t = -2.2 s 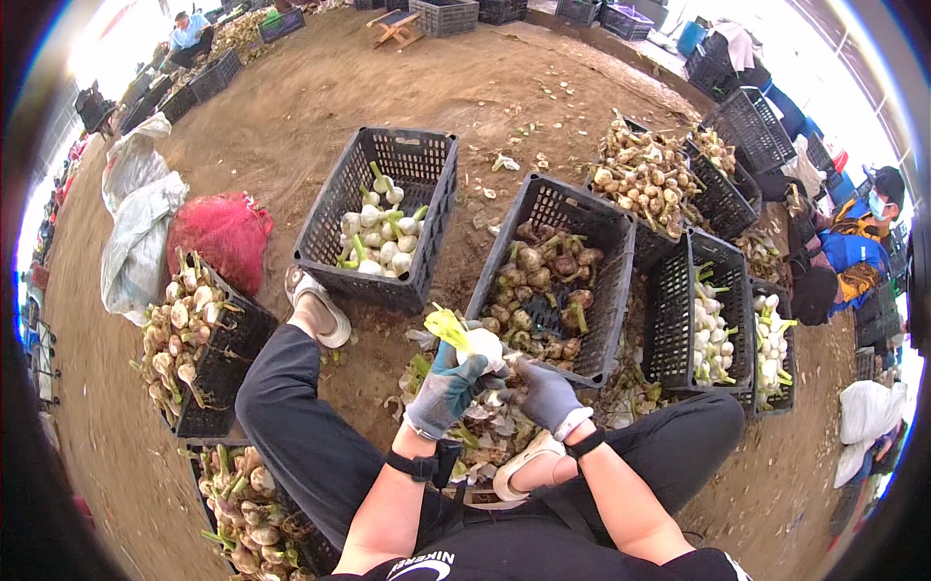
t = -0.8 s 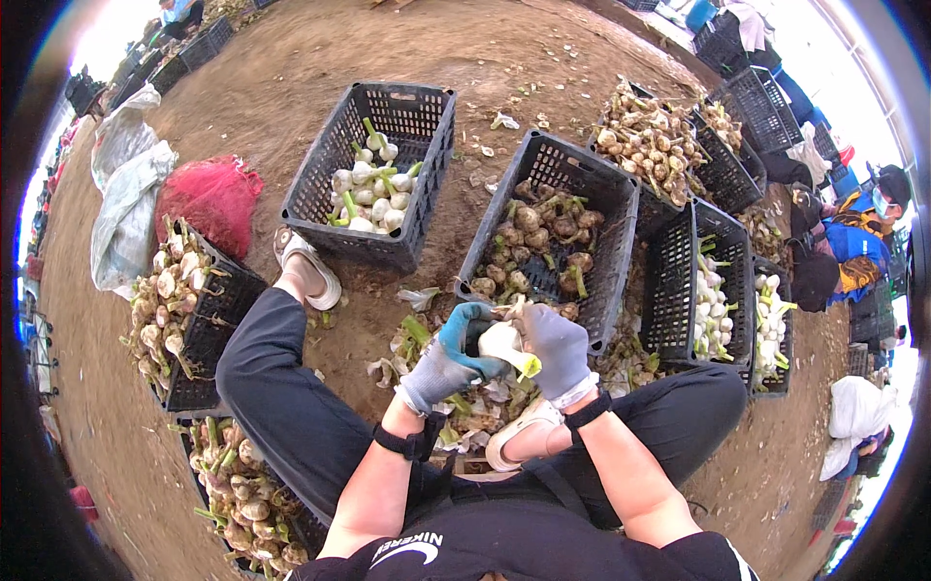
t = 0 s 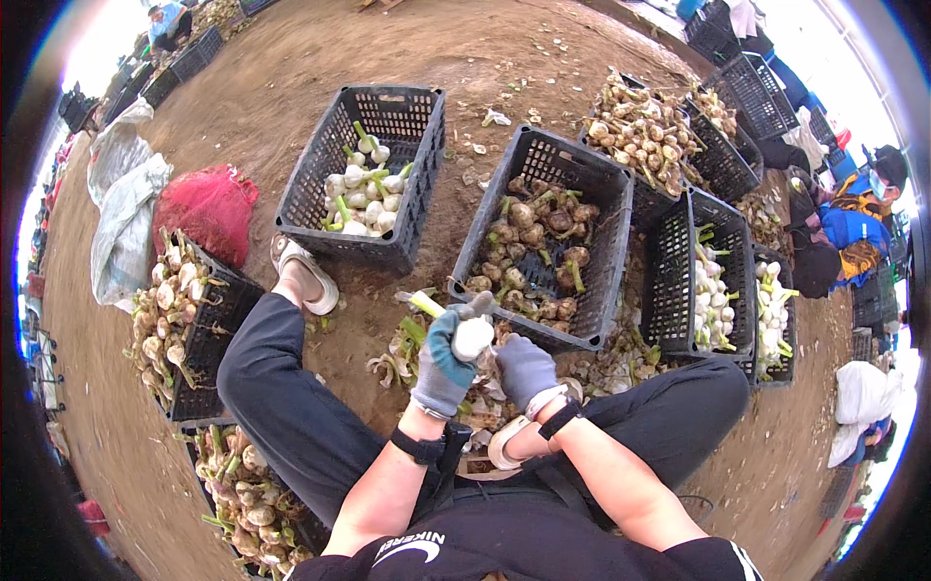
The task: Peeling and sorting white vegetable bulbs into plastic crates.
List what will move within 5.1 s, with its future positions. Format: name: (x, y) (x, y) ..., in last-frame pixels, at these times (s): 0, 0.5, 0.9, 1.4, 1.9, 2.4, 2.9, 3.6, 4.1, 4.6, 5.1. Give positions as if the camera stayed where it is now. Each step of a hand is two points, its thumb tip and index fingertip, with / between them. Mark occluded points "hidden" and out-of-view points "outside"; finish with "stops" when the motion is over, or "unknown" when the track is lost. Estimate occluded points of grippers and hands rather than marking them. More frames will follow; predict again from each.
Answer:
garlic bulb with green stalk: (471, 338) (464, 334) (469, 338) (465, 327) (362, 192) hidden hidden hidden hidden hidden hidden
garlic bulb with green stalk: hidden hidden hidden hidden hidden hidden (527, 275) (510, 305) (495, 308) (496, 325) (484, 330)
left hand: (448, 312)/(466, 309) (440, 308)/(472, 293) (445, 311)/(468, 300) (441, 304)/(461, 294) (369, 239)/(399, 233) (448, 274)/(458, 264) (503, 311)/(490, 272) (517, 328)/(499, 292) (475, 299)/(505, 294) (515, 350)/(487, 297) (506, 355)/(484, 303)
right hand: (507, 363)/(500, 357) (500, 338)/(493, 316) (507, 346)/(500, 331) (477, 361)/(480, 348) (546, 281)/(549, 277) (563, 283)/(568, 282) (554, 267)/(554, 262) (524, 292)/(532, 302) (524, 313)/(521, 291) (527, 302)/(524, 286) (512, 316)/(505, 307)

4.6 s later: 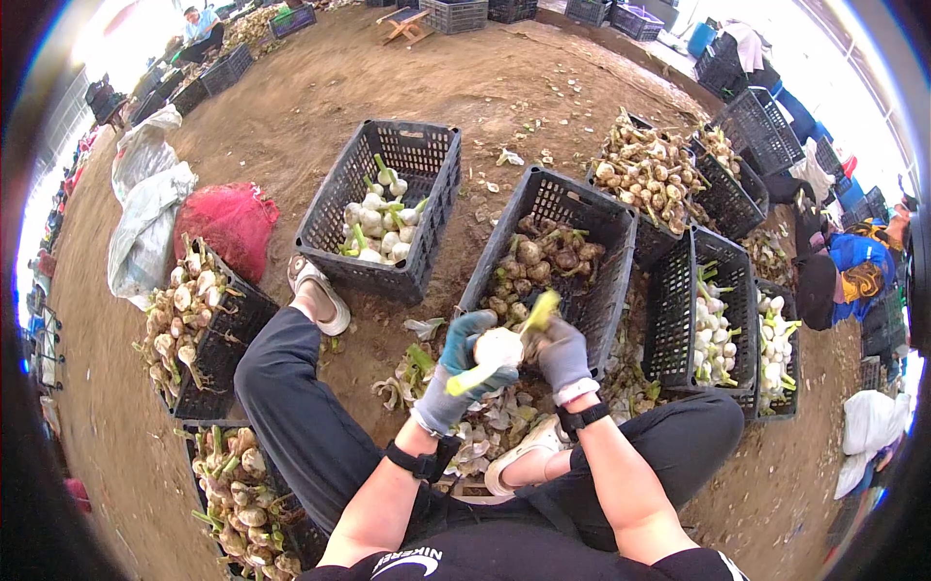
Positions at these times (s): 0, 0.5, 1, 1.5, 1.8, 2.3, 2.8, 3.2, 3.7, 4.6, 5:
garlic bulb with green stalk: (496, 350) (485, 355) (488, 349) (457, 329) (457, 328) (404, 252) hidden hidden hidden hidden hidden
garlic bulb with green stalk: hidden hidden hidden hidden hidden hidden hidden (497, 316) (496, 331) (488, 351) (493, 368)
left hand: (512, 374)/(489, 324) (504, 379)/(487, 330) (498, 363)/(480, 328) (435, 322)/(453, 305) (436, 328)/(441, 314) (393, 269)/(413, 259) (439, 300)/(441, 289) (511, 336)/(492, 294) (472, 325)/(489, 307) (506, 373)/(496, 339) (502, 390)/(493, 334)
right hand: (528, 333)/(527, 318) (512, 343)/(505, 334) (516, 353)/(517, 334) (489, 411)/(485, 400) (484, 368)/(494, 351) (568, 301)/(566, 298) (539, 314)/(538, 309) (507, 300)/(514, 304) (501, 334)/(494, 323) (526, 359)/(514, 343) (561, 318)/(553, 308)

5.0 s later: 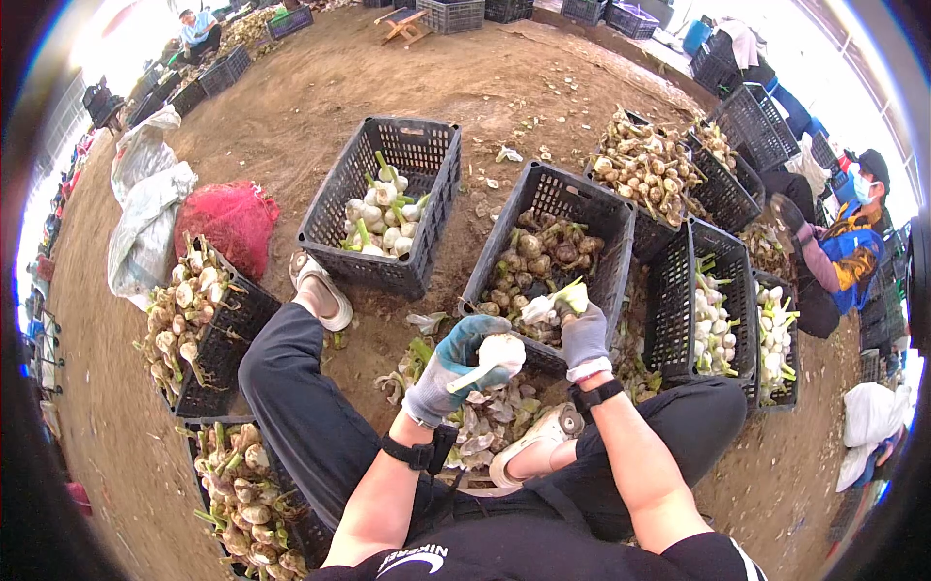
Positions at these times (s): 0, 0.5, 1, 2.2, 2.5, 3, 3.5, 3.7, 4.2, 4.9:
garlic bulb with green stalk: (499, 354) (494, 355) (485, 340) (403, 217) hidden hidden hidden hidden hidden hidden
garlic bulb with green stalk: hidden hidden hidden hidden hidden (529, 311) (505, 328) (503, 333) (504, 339) (494, 346)
left hand: (508, 376)/(498, 322) (505, 366)/(497, 330) (461, 321)/(483, 317) (405, 262)/(425, 256) (422, 291)/(434, 279) (518, 318)/(501, 290) (512, 335)/(491, 293) (473, 309)/(504, 301) (519, 352)/(496, 317) (496, 363)/(486, 321)
right hand: (564, 308)/(556, 298) (516, 340)/(516, 334) (517, 347)/(519, 338) (541, 317)/(538, 317) (558, 335)/(562, 333) (537, 294)/(544, 293) (522, 318)/(515, 311) (525, 323)/(520, 308) (533, 333)/(524, 313) (518, 343)/(509, 323)

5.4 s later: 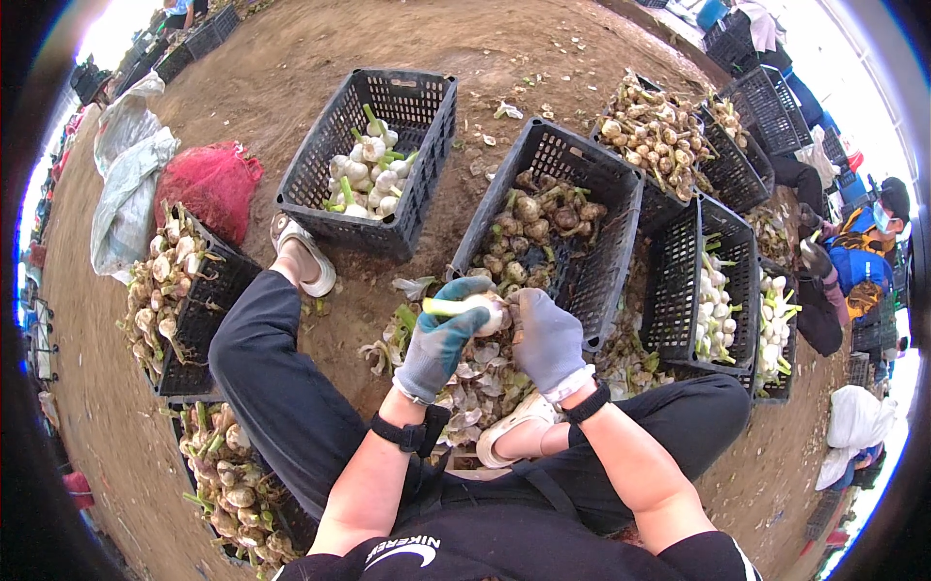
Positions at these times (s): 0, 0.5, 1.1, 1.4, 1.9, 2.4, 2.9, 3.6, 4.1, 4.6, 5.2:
garlic bulb with green stalk: (484, 314) (461, 321) (460, 319) (463, 320) (466, 321) (374, 172) hidden hidden hidden hidden hidden
garlic bulb with green stalk: hidden hidden hidden hidden hidden hidden (487, 265) (473, 289) (485, 276) (457, 314) (449, 311)
left hand: (485, 315)/(485, 279) (446, 304)/(462, 259) (460, 304)/(468, 262) (472, 308)/(482, 275) (474, 312)/(494, 282) (368, 219)/(394, 208) (480, 280)/(464, 240) (474, 291)/(466, 257) (500, 297)/(483, 272) (445, 280)/(461, 263) (425, 278)/(429, 247)
right hand: (522, 321)/(519, 304) (482, 321)/(482, 307) (502, 339)/(506, 326) (487, 325)/(495, 316) (481, 318)/(487, 310) (540, 279)/(538, 267) (518, 250)/(515, 235) (493, 290)/(485, 276) (501, 298)/(501, 280) (484, 322)/(476, 308) (465, 348)/(477, 291)

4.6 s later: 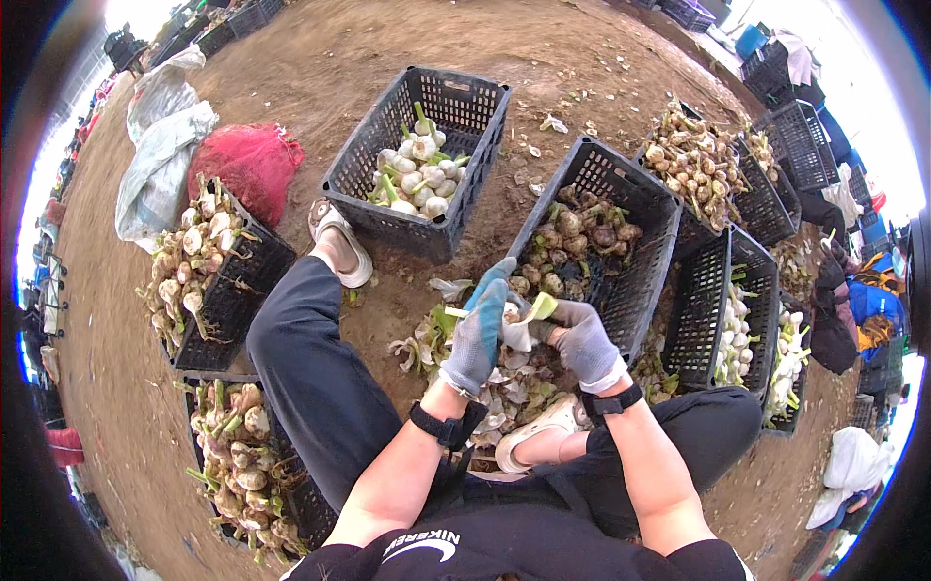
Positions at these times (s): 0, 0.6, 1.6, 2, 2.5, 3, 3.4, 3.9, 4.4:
garlic bulb with green stalk: hidden hidden hidden (561, 274) (532, 308) (530, 312) (523, 322) (522, 315) (524, 324)
left hand: (498, 286)/(512, 271) (479, 282)/(482, 252) (482, 280)/(494, 272) (521, 287)/(516, 266) (540, 325)/(523, 278) (543, 332)/(516, 269) (499, 297)/(514, 279) (532, 305)/(529, 303) (543, 334)/(534, 302)
right hand: (529, 330)/(521, 315) (512, 353)/(527, 299) (530, 295)/(530, 294) (563, 267)/(567, 257) (536, 309)/(549, 290) (541, 311)/(543, 297) (537, 321)/(532, 311) (549, 327)/(545, 309) (563, 324)/(552, 303)

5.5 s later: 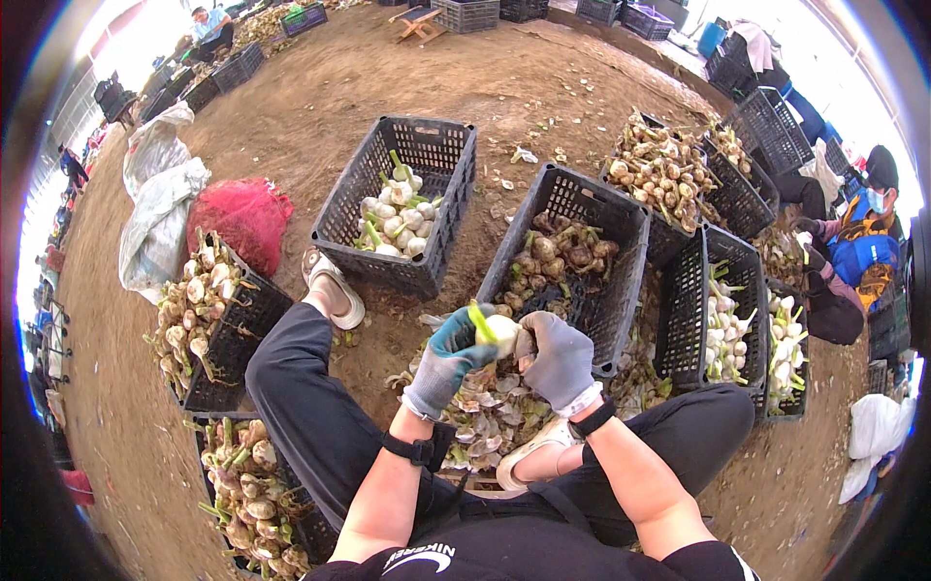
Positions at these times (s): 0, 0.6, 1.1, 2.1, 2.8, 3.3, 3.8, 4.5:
garlic bulb with green stalk: (498, 336) (480, 348) (524, 338) hidden hidden hidden hidden hidden
garlic bulb with green stalk: hidden hidden hidden hidden (499, 305) (512, 330) (494, 338) (483, 358)
left hand: (496, 346)/(489, 311) (469, 325)/(484, 322) (491, 317)/(505, 304) (450, 321)/(456, 313) (506, 321)/(488, 290) (523, 351)/(506, 312) (476, 316)/(519, 327) (470, 319)/(468, 300)
right hand: (520, 335)/(528, 328) (496, 390)/(498, 396) (514, 335)/(513, 320) (524, 262)/(532, 251) (517, 287)/(514, 294) (521, 321)/(516, 314) (524, 337)/(516, 320) (539, 317)/(536, 311)

